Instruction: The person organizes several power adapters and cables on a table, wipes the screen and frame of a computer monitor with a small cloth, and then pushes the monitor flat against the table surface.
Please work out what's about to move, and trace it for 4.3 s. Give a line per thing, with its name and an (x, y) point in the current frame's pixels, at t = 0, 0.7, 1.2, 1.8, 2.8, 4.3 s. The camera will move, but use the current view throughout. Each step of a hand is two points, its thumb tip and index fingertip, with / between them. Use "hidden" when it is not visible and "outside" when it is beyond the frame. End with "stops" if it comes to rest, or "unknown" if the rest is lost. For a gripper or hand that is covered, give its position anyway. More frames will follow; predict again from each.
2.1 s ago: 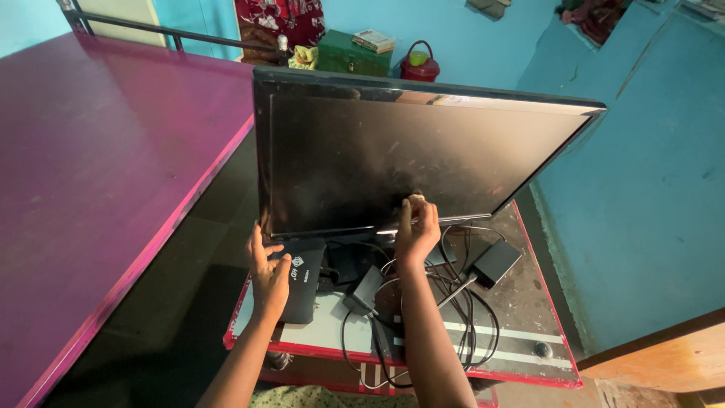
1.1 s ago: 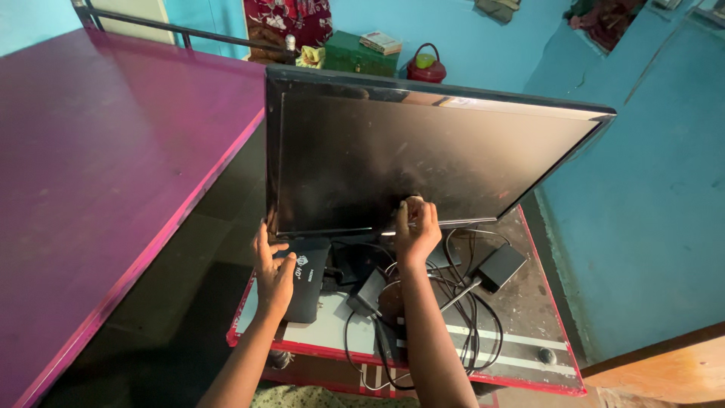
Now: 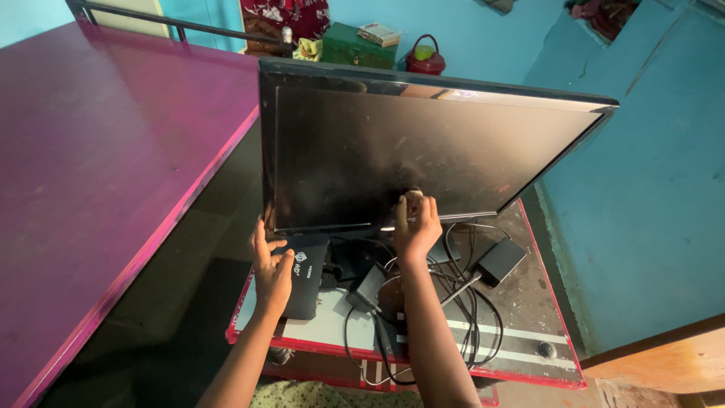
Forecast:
small pale cloth: (413, 197) (442, 198) (383, 226) (476, 210) (463, 218) (567, 138)
right hand: (403, 197)/(408, 197) (433, 197)/(437, 197) (383, 224)/(383, 218) (470, 219)/(472, 210) (451, 224)/(460, 215) (541, 143)/(572, 137)

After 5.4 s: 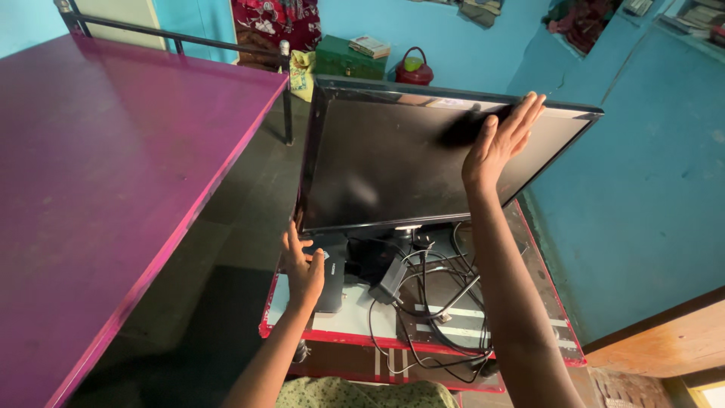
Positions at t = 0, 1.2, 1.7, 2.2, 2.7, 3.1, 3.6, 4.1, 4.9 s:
left hand: (320, 247)/(292, 220) (314, 249)/(286, 221) (314, 250)/(286, 222) (361, 142)/(356, 95) (373, 75)/(348, 86) (378, 94)/(347, 96) (357, 99)/(321, 103) (342, 108)/(301, 116) (341, 108)/(301, 117)
right hand: (489, 117)/(530, 94) (435, 114)/(459, 80) (526, 114)/(541, 90) (503, 117)/(518, 94) (507, 118)/(529, 92) (573, 119)/(591, 103) (515, 164)/(538, 163) (517, 165)/(538, 170) (503, 183)/(521, 188)

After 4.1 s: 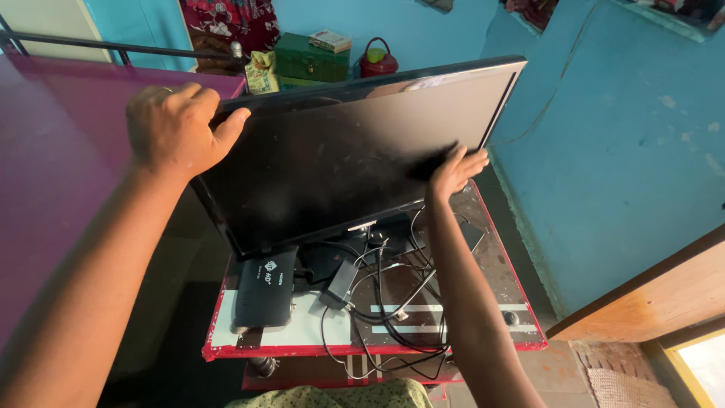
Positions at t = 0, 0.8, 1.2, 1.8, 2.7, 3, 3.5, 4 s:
black computer monitor: (351, 162) (351, 163) (351, 162) (350, 162) (350, 159) (348, 157) (348, 154) (336, 127)
right hand: (463, 148)/(486, 151) (453, 168)/(473, 172) (446, 173)/(467, 173) (322, 171)/(352, 123) (336, 177)/(368, 139) (418, 121)/(462, 97) (289, 136)/(306, 85) (428, 61)/(424, 59)

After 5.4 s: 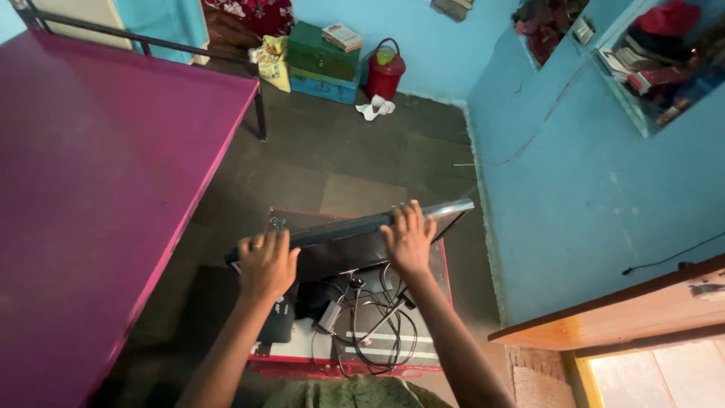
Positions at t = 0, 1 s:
black computer monitor: (349, 249) (331, 253)
left hand: (297, 249)/(285, 233) (343, 236)/(345, 213)
right hand: (383, 228)/(395, 208) (385, 231)/(376, 211)

